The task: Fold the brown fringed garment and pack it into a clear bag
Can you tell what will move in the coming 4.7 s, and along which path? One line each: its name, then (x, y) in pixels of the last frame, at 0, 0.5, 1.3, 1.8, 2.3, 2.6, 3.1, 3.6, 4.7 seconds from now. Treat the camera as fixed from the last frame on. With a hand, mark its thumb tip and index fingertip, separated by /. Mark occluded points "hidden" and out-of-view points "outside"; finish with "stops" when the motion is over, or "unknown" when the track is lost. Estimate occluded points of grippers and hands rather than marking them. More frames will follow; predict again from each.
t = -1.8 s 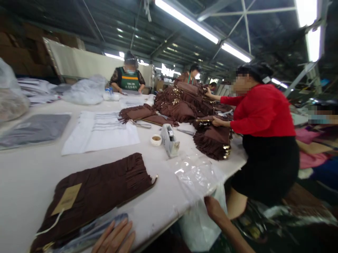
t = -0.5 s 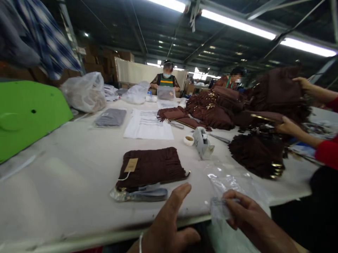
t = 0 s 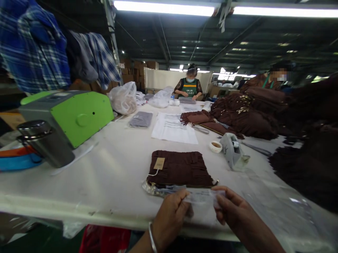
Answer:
small clear plastic bag: (202, 200) (189, 202) (181, 163) (184, 163) (172, 148) hidden hidden hidden hidden
left hand: (192, 198)/(193, 209) (184, 194)/(179, 204) (167, 157)/(167, 155) (178, 170)/(184, 158) (174, 146)/(175, 139) (172, 143)/(176, 138) (172, 141)/(175, 137) (178, 131)/(177, 131) (174, 133)/(175, 134)
right hand: (217, 194)/(212, 193) (198, 192)/(196, 189) (195, 161)/(197, 156) (212, 149)/(213, 142) (208, 139)/(206, 140) (182, 139)/(179, 141) (182, 135)/(181, 137) (182, 130)/(181, 132) (182, 136)/(180, 137)

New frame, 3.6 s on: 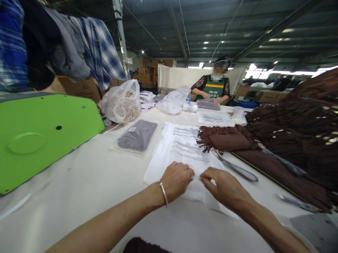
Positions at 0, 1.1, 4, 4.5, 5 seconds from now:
brown fringed garment with tag: (144, 247) (144, 247) hidden hidden outside
large translucent bag with printed text: (187, 169) (186, 170) hidden hidden outside
left hand: (194, 180)/(193, 178) (186, 181)/(188, 183) unknown
right hand: (203, 179)/(200, 182) (202, 189)/(199, 189) unknown

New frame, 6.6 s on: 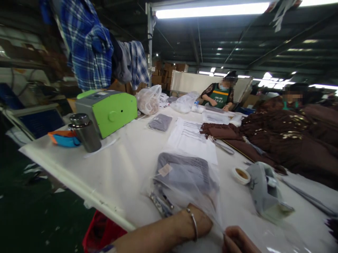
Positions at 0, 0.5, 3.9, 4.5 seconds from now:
small clear plastic bag: (186, 175) (186, 174) (186, 170) (183, 168)

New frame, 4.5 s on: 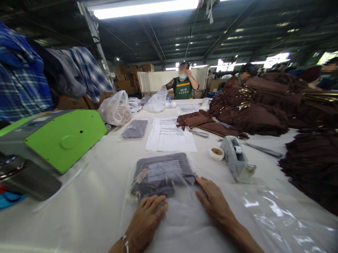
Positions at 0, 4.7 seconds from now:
brown fringed garment with tag: (163, 176) (169, 180)
small clear plastic bag: (164, 171) (172, 176)
large translucent bag with printed text: (165, 193) (169, 187)
left hand: (162, 213)/(168, 207) (135, 196)/(129, 199)
right hand: (199, 191)/(196, 179) (200, 196)/(198, 206)

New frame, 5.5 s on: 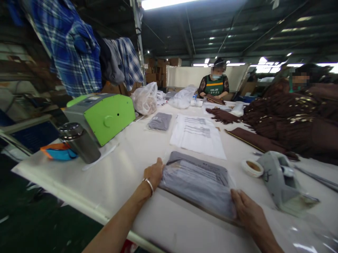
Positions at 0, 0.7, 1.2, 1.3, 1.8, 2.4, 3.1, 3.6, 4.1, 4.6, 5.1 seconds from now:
large translucent bag with printed text: (195, 186) (192, 179) stops
strip of clear tape: hidden hidden hidden hidden (307, 194) (296, 217) (203, 175) (210, 178) (210, 178) (210, 178) hidden
strip of clear tape: hidden hidden hidden hidden hidden hidden hidden hidden hidden (310, 204) (205, 179)
left hand: (163, 164)/(161, 164) (195, 200)/(206, 185) (195, 198)/(206, 186) (195, 198)/(206, 186) (195, 199)/(206, 186) (202, 211)/(206, 186) unknown
right hand: (231, 190)/(231, 200) (241, 194)/(240, 200) (303, 179)/(303, 188) (297, 176)/(297, 183) (313, 185)/(322, 190) (298, 211)/(300, 215) (206, 181)/(201, 170) (302, 172)/(308, 174) (299, 177)/(307, 174) (308, 208)/(318, 218) (207, 176)/(211, 182)

